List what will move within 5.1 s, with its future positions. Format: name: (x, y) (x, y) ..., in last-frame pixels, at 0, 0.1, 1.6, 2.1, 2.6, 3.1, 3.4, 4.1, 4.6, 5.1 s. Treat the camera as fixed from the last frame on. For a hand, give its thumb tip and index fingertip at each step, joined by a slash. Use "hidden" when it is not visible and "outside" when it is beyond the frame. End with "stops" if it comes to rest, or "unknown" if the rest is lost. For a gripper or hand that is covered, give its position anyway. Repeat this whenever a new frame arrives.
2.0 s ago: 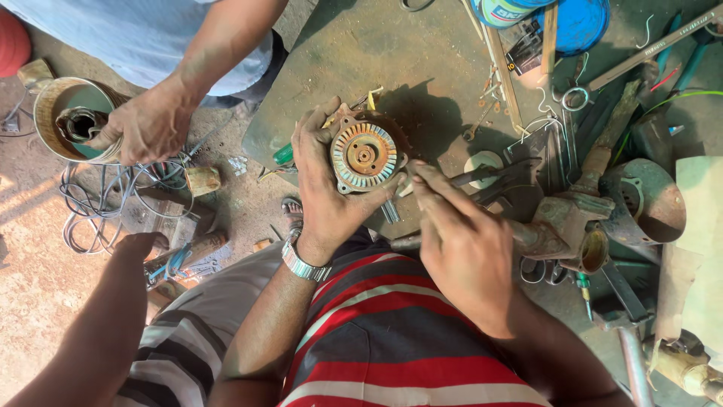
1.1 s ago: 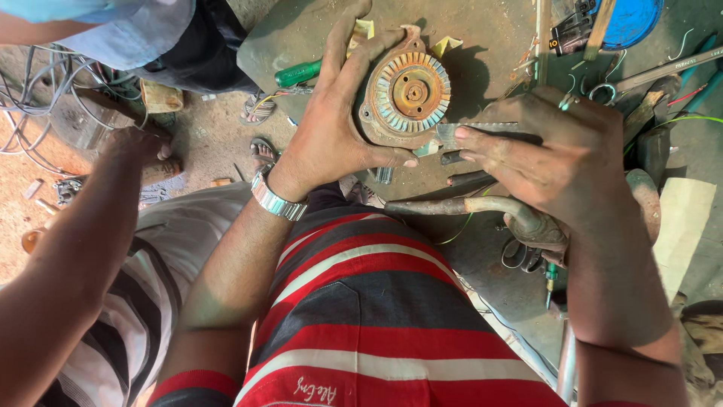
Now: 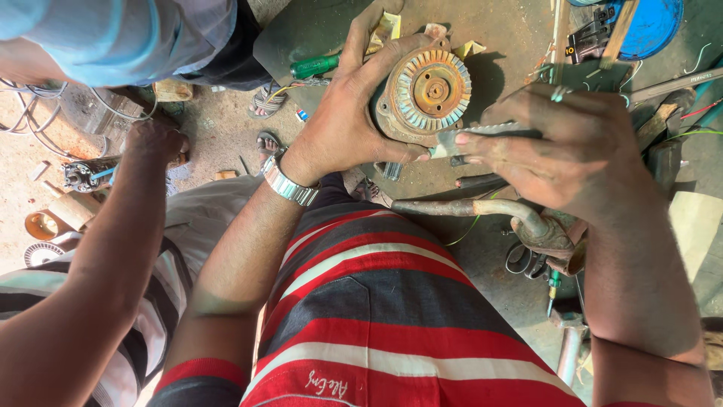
yellow pump motor with brass impeller: (425, 94) (425, 92) (418, 80) (416, 81) (410, 82) (404, 76) (404, 74) (403, 74) (398, 71) (386, 80)
flat metal scraper blade: (483, 138) (486, 138) (416, 129) hidden hidden hidden hidden hidden (409, 133) (449, 137)
left hand: (421, 161)/(424, 42) (421, 160)/(424, 40) (423, 149)/(411, 27) (420, 129)/(403, 35) (409, 123)/(392, 39) (400, 120)/(384, 27) (397, 107)/(385, 25) (392, 103)/(379, 29) (402, 130)/(383, 27) (397, 148)/(384, 34)
right hand: (474, 158)/(461, 135) (473, 156)/(460, 135) (423, 159)/(406, 124) (392, 157)/(391, 118) (374, 142)/(370, 106) (371, 142)/(368, 100) (370, 139)/(369, 98) (363, 134)/(362, 94) (392, 159)/(389, 121) (437, 146)/(452, 112)

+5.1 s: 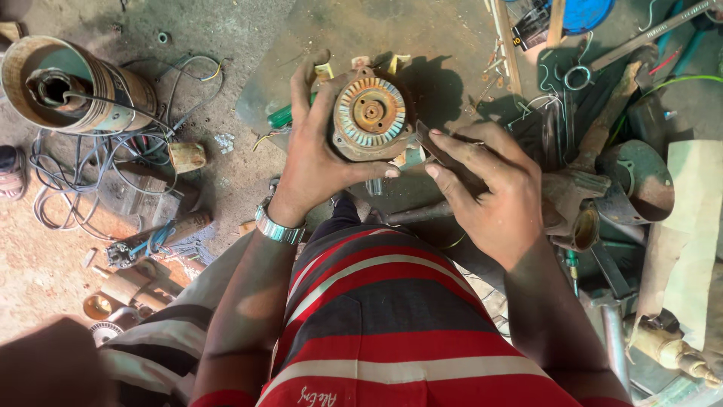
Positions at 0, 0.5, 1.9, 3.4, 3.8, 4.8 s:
yellow pump motor with brass impeller: (371, 114) (368, 113) (352, 108) (349, 115) stops
flat metal scraper blade: (445, 156) (431, 141) (411, 124) (413, 126) (415, 113) (401, 107)
left hand: (398, 176)/(358, 73) (405, 155)/(360, 71) (383, 150)/(346, 65) (377, 166)/(349, 76) (374, 166)/(360, 73) (381, 166)/(358, 78)
right hand: (435, 167)/(441, 132) (423, 154)/(422, 118) (402, 149)/(402, 103) (403, 142)/(406, 100) (413, 127)/(417, 73) (404, 148)/(408, 89)

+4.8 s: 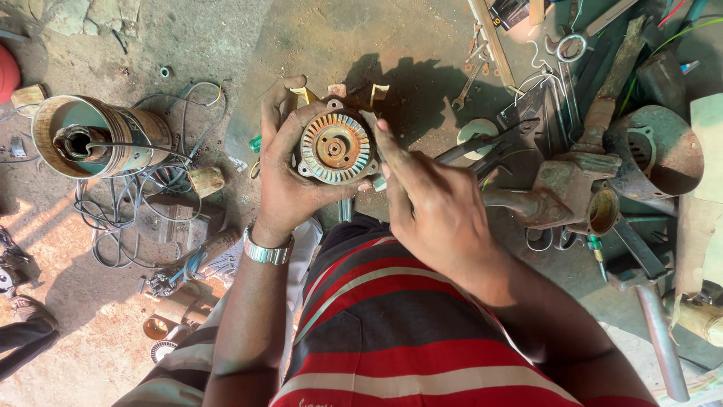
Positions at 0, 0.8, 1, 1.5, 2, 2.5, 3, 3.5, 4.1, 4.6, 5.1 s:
yellow pump motor with brass impeller: (336, 144) (336, 149) (335, 150) (336, 150) (335, 148) (337, 152) (334, 150) (339, 134) (336, 87) (338, 96) (334, 95)
flat metal scraper blade: (375, 133) (404, 192) (396, 183) (393, 166) (388, 166) (390, 164) (391, 167) (394, 136) (404, 120) (408, 164) (396, 133)
left hand: (371, 187)/(333, 106) (375, 190)/(324, 115) (375, 187)/(321, 117) (377, 183)/(321, 117) (376, 186)/(321, 124) (376, 184)/(320, 120) (367, 194)/(325, 113) (362, 185)/(325, 83) (351, 138)/(330, 63) (348, 137)/(330, 71) (348, 145)/(326, 68)
right hand: (387, 171)/(377, 117) (401, 204)/(402, 156) (404, 203)/(390, 160) (388, 208)/(384, 152) (386, 215)/(386, 159) (388, 208)/(388, 155) (386, 206)/(380, 151) (396, 180)/(379, 124) (403, 151)/(387, 98) (421, 192)/(405, 140) (410, 165)/(385, 110)

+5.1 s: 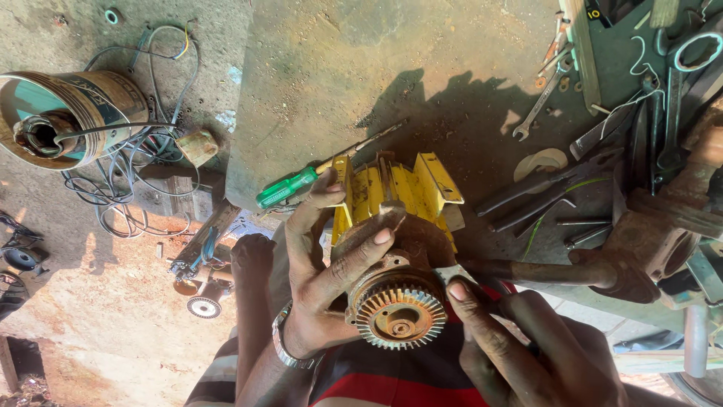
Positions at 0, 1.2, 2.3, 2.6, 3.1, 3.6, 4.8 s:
yellow pump motor with brass impeller: (394, 245) (364, 260) (383, 258) (384, 257) (400, 237) (413, 251) (423, 261)
flat metal scraper blade: (474, 296) (436, 263) (400, 264) (441, 207) (626, 213) (584, 268) outside
left hand: (413, 293)/(389, 235) (408, 311)/(298, 198) (423, 331)/(333, 196) (427, 324)/(324, 195) (425, 322)/(373, 211) (398, 311)/(392, 297) (435, 319)/(422, 310)
right hand: (489, 325)/(466, 285) (535, 303)/(456, 260) (520, 254)/(441, 256) (559, 221)/(489, 209) (629, 229)/(670, 177) (583, 250)/(605, 224) (588, 339)/(597, 340)

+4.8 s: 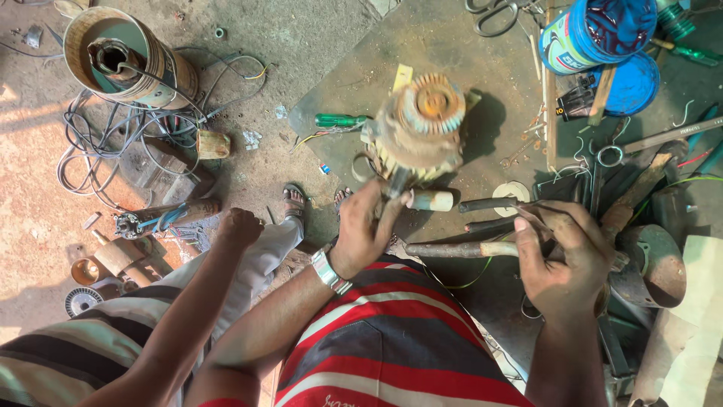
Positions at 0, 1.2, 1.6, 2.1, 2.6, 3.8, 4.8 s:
yellow pump motor with brass impeller: (418, 130) (439, 96) (430, 68) (429, 64) (439, 57) stops
flat metal scraper blade: (538, 219) hidden (428, 183) (538, 169) (550, 135) stops
green-handled screwdriver: (348, 121) (375, 144) (395, 160) (510, 137) (529, 110) stops
left hand: (402, 199)/(394, 191) (497, 96)/(484, 71) (464, 77)/(449, 49) (467, 61)/(436, 49) (476, 48)/(449, 47) (486, 50)/(464, 39) (493, 45)/(469, 34)
right hand: (520, 217)/(527, 209) (386, 165)/(402, 138) (409, 202)/(430, 180) (507, 190)/(529, 187) (636, 81)/(655, 34) (601, 58)/(608, 47) (627, 57)/(630, 26)

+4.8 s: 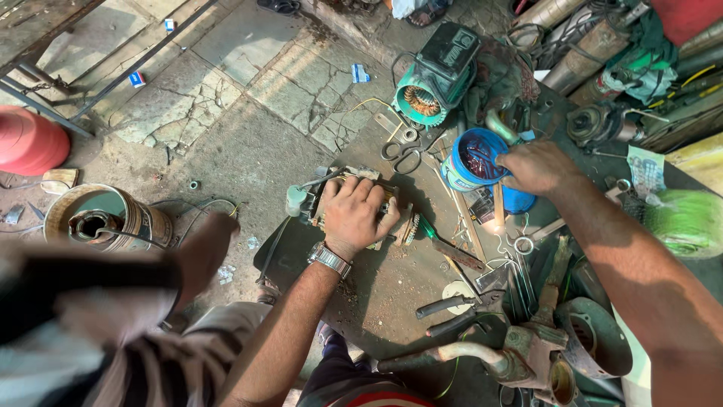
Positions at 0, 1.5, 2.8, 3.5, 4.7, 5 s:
yellow pump motor with brass impeller: (361, 210) (342, 216) (337, 205) (344, 207) (325, 193) (312, 188)
left hand: (396, 200)/(379, 195) (359, 197)/(343, 198) (352, 203)/(333, 201) (363, 206)/(343, 206) (341, 204)/(340, 196) (334, 197)/(333, 190)
right hand: (502, 184)/(496, 164) (449, 296)/(439, 264) (391, 218)/(384, 221) (402, 220)/(392, 225) (388, 240)/(390, 229) (376, 234)/(379, 220)

